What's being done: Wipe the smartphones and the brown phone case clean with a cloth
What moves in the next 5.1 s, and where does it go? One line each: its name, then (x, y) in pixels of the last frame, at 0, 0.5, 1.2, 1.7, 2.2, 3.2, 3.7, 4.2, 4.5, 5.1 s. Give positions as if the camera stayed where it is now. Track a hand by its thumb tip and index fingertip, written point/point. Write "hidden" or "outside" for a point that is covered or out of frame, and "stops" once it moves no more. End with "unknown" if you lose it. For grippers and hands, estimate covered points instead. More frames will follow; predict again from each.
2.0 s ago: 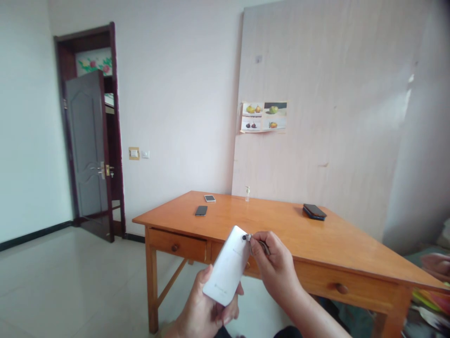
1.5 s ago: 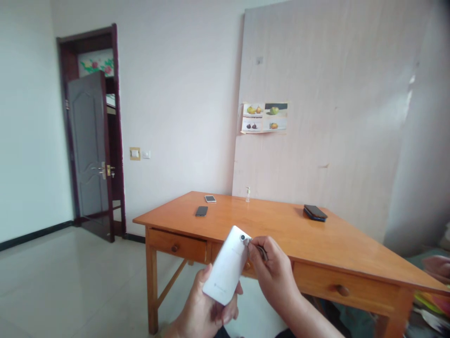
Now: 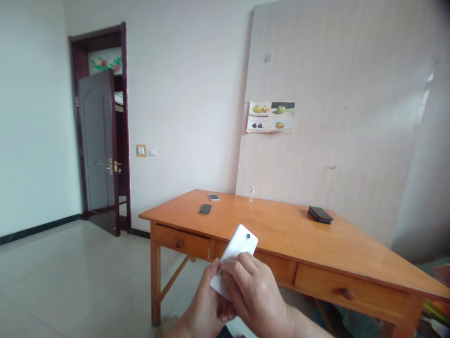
white smartphone: (233, 258) (234, 260) (238, 267) (240, 265) (240, 259) (237, 267) (236, 265) (232, 262) (230, 257) (232, 263)
small grey cleaning cloth: (221, 271) (223, 269) (233, 255) (231, 265) (232, 266) (242, 248) (236, 251) (242, 243) (223, 278) (242, 244)
left hand: (218, 262)/(237, 288) (218, 262)/(238, 291) (227, 274)/(240, 301) (232, 276)/(240, 291) (235, 275)/(238, 291) (235, 274)/(235, 291) (222, 264)/(242, 290) (216, 262)/(240, 282) (216, 261)/(233, 279) (217, 262)/(241, 283)
right hand: (234, 269)/(227, 267) (233, 268)/(228, 268) (242, 255)/(237, 257) (242, 258)/(238, 263) (243, 257)/(239, 262) (247, 247)/(245, 251) (244, 256)/(241, 255) (247, 249)/(245, 249) (235, 272)/(233, 277) (246, 251)/(245, 252)

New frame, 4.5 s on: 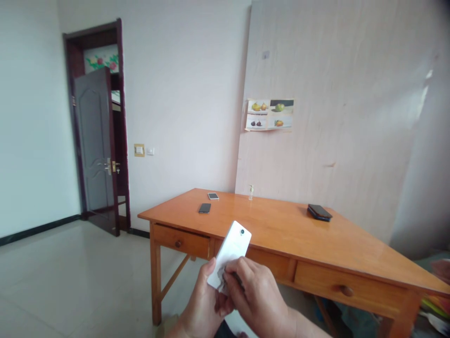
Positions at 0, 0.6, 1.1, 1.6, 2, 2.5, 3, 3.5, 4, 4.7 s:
white smartphone: (229, 255) (231, 261) (230, 261) (227, 260) (223, 258) (224, 259) (229, 260) (235, 244) (247, 236) (254, 210)
small grey cleaning cloth: (223, 276) (241, 242) (242, 243) (243, 248) (242, 244) (241, 246) (234, 255) (229, 251) (242, 237) (280, 227)
left hand: (215, 260)/(233, 277) (216, 261)/(240, 281) (214, 260)/(239, 279) (210, 259)/(241, 286) (210, 259)/(236, 287) (211, 261)/(237, 288) (213, 259)/(241, 283) (223, 245)/(239, 262) (237, 235)/(250, 248) (256, 217)/(247, 219)
right hand: (234, 270)/(232, 275) (246, 249)/(245, 251) (247, 249)/(247, 252) (245, 249)/(251, 254) (244, 245)/(251, 249) (244, 244)/(254, 252) (241, 255)/(244, 259) (238, 248)/(240, 255) (247, 237)/(249, 244) (283, 222)/(284, 228)

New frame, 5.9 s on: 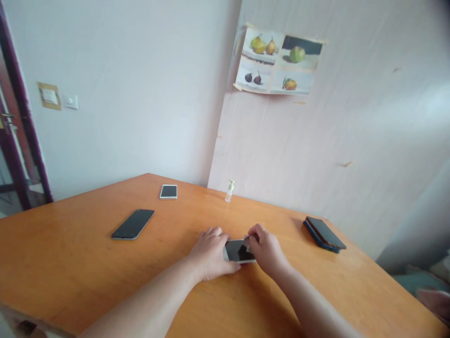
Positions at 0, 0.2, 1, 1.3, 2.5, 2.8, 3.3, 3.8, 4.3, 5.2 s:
small grey cleaning cloth: (247, 243) (244, 245) (248, 248) (247, 246) (249, 247) (241, 252) (247, 250) stops
left hand: (239, 268)/(229, 248) (238, 268)/(230, 245) (237, 267)/(229, 247) (237, 268)/(229, 246) (232, 268)/(227, 244) stops
right hand: (253, 238)/(249, 238) (248, 245)/(244, 248) (248, 246)/(248, 250) (251, 246)/(250, 247) (250, 247)/(247, 253) (247, 251)/(243, 256) (252, 250)/(247, 254) (253, 250)/(243, 252) (252, 247)/(244, 249) (251, 250)/(246, 254)

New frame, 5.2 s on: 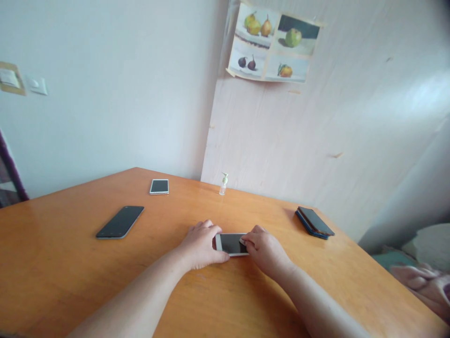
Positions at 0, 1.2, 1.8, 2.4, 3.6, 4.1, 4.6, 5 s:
small grey cleaning cloth: (243, 241) (237, 244) (243, 242) (240, 240) (244, 243) (245, 238) (251, 238) (243, 237)
left hand: (228, 259)/(222, 240) (228, 259)/(223, 240) (228, 259)/(224, 240) (230, 260)/(223, 239) (230, 261)/(224, 239) (233, 265)/(224, 240) (237, 270)/(226, 241) (239, 274)/(224, 244)
right hand: (246, 243)/(241, 248) (244, 244)/(238, 247) (246, 243)/(241, 247) (243, 241)/(238, 245) (249, 244)/(243, 247) (249, 240)/(243, 241) (250, 237)/(248, 239) (243, 239)/(244, 240)

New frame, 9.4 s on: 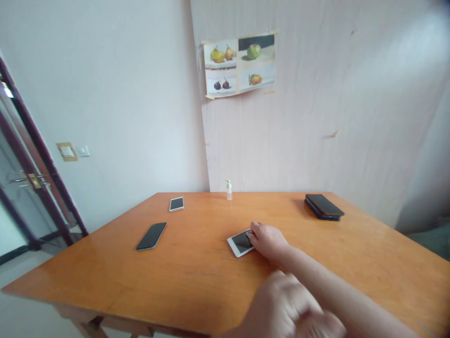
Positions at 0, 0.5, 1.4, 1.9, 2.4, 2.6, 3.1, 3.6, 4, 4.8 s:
small grey cleaning cloth: (250, 232) hidden hidden hidden hidden (248, 235) (246, 236) (247, 235) (248, 235) (260, 226)
left hand: outside (240, 239)/(233, 231) (241, 253)/(237, 238) (243, 254)/(237, 238) (245, 253)/(235, 238) (245, 252)/(235, 242) stops
right hand: (252, 234)/(253, 236) (252, 233)/(253, 235) (260, 226)/(259, 229) (259, 227)/(259, 230) (259, 228)/(259, 230) (250, 235)/(251, 237) (248, 237)/(250, 239) (249, 236)/(250, 238) (250, 236)/(251, 238) (260, 227)/(261, 231)

